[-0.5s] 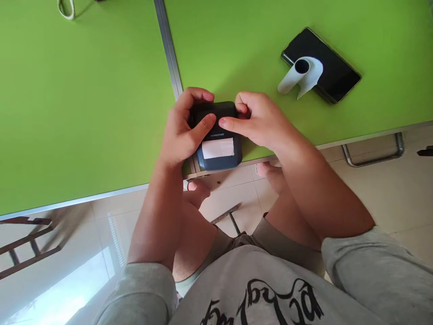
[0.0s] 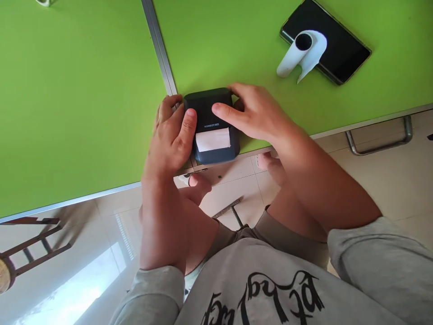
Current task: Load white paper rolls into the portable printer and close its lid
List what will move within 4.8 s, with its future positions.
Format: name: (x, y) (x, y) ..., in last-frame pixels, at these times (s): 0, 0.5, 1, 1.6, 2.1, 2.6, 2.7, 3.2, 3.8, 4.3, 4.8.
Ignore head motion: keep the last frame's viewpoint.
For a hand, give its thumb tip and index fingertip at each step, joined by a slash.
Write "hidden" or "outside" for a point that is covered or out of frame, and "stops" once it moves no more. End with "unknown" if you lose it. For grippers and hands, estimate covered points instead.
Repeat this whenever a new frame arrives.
dark portable printer with hinged lid: (211, 126) (218, 125) (215, 126) (221, 116) (221, 115) (221, 116) (221, 114) (220, 101) stops
thick white paper roll with small core: (212, 139) (212, 139) (212, 139) (212, 139) (212, 139) (212, 139) (212, 139) (212, 139) (219, 111) (298, 5) (264, 64)
left hand: (195, 113)/(201, 114) (191, 108)/(207, 109) (227, 169)/(197, 118) (233, 163)/(203, 109) (236, 163)/(204, 117) (234, 158)/(204, 111) (233, 157)/(203, 109) (231, 156)/(201, 107) (232, 156)/(197, 108) stops
right hand: (208, 106)/(222, 110) (218, 98)/(219, 93) (213, 97)/(217, 94) (232, 79)/(226, 81) (235, 82)/(228, 68) (227, 118)/(222, 71) (226, 112)/(224, 71) (220, 87)/(220, 93) (225, 109)/(215, 100) (308, 0)/(262, 22) (242, 73)/(257, 73)

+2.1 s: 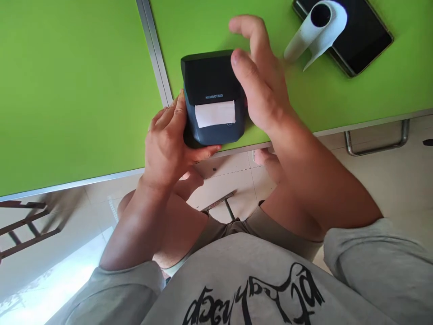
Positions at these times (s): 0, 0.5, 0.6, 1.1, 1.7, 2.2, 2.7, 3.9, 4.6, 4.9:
dark portable printer with hinged lid: (213, 98) (213, 99) (213, 97) (212, 80) (213, 77) (212, 78) (210, 77) (212, 76) (214, 86) (212, 81)
thick white paper roll with small core: (215, 114) (215, 114) (215, 114) (215, 114) (215, 94) outside (269, 39) (254, 31) stops
thin white paper roll with wide black core: (313, 30) (313, 30) (313, 30) (313, 30) (313, 30) (313, 30) (313, 30) outside (208, 61) (200, 74)
left hand: (228, 154)/(195, 100) (226, 149)/(196, 93) (225, 148)/(194, 90) (223, 147)/(192, 88) (224, 147)/(188, 89) (223, 149)/(187, 88) (223, 150)/(185, 88) (225, 147)/(189, 86) (224, 146)/(189, 87) (223, 145)/(186, 82)
right hand: (229, 54)/(223, 38) (220, 102)/(217, 43) (219, 94)/(219, 42) (213, 63)/(214, 71) (219, 92)/(208, 80) outside (241, 50)/(258, 50) unknown

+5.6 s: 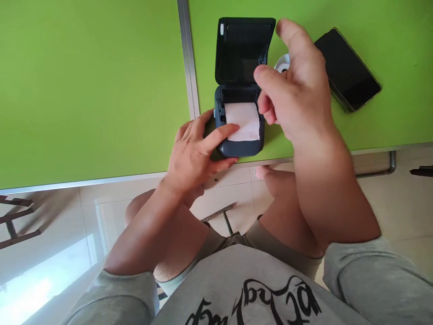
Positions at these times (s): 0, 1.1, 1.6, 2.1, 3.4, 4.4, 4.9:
dark portable printer with hinged lid: (240, 104) (239, 120) (239, 119) (240, 120) (241, 116) (240, 103) (242, 104)
thin white paper roll with wide black core: (242, 119) (243, 130) (243, 130) (243, 130) (243, 130) (238, 112) (343, 29)
left hand: (239, 160)/(234, 125) (243, 162)/(225, 108) (243, 158)/(218, 101) (244, 161)/(219, 109) (246, 160)/(217, 106) (245, 160)/(213, 107) (246, 165)/(214, 107)
right hand: (255, 72)/(270, 25) (247, 100)/(281, 118) (263, 91)/(279, 121) (261, 93)/(277, 122) (256, 98)/(278, 96) (242, 111)/(234, 102) (342, 41)/(327, 14)

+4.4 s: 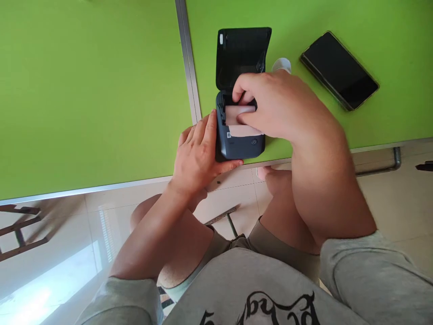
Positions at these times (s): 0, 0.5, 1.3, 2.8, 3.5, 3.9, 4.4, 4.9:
thick white paper roll with small core: (281, 66) (281, 66) (281, 66) (275, 94) (277, 94) (282, 91) (279, 91) (274, 92)
thin white paper roll with wide black core: (239, 116) (337, 36) (315, 68) (320, 67) stops
right hand: (242, 115)/(235, 106) (336, 45)/(320, 21) (299, 78)/(318, 61) (270, 105)/(270, 93) (261, 108)/(267, 98) (262, 105)/(280, 77) (266, 102)/(282, 75) (263, 110)/(265, 82)

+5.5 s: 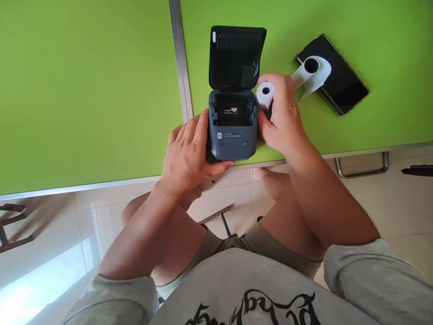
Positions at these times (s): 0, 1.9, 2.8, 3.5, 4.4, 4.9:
dark portable printer with hinged lid: (233, 107) (234, 106) (232, 124) stops
thick white paper roll with small core: (265, 95) (234, 124) (234, 134) stops
left hand: (239, 163)/(209, 110) (235, 165)/(226, 129) (238, 165)/(221, 114) (238, 166)/(212, 113) (237, 164)/(216, 117) (233, 166)/(208, 114)
right hand: (254, 112)/(254, 85) (245, 105)/(252, 74) (234, 115)/(236, 94) (253, 85)/(251, 91) (241, 113)/(245, 83) (238, 131)/(240, 93)

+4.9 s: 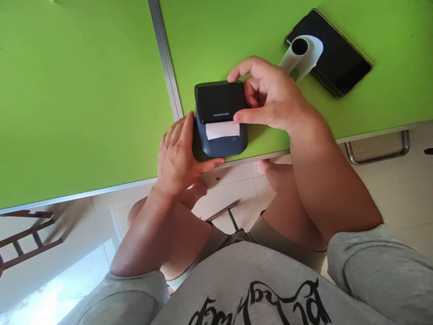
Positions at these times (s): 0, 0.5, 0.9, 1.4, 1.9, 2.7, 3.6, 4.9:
dark portable printer with hinged lid: (221, 118) (219, 101) (219, 101) (219, 101) (219, 101) (219, 101) (217, 103) (217, 105)
thick white paper roll with small core: (222, 130) (222, 130) (222, 130) (221, 114) (275, 55) (250, 80) (256, 71) (256, 71)
thin white paper roll with wide black core: (297, 55) (297, 55) (297, 55) (297, 55) (297, 55) (297, 55) (293, 55) (215, 95)
left hand: (227, 162)/(197, 111) (206, 156)/(185, 122) (196, 133)/(187, 121) (198, 130)/(191, 128) (199, 131)/(187, 139) (204, 134)/(184, 159) (208, 134)/(186, 159) (206, 137)/(188, 158)
right hand: (228, 126)/(226, 85) (245, 30)/(248, 39) (221, 87)/(219, 93) (216, 115)/(211, 98) (300, 24)/(262, 27) (240, 95)/(249, 63) (283, 76)/(292, 43) (239, 91)/(242, 80)

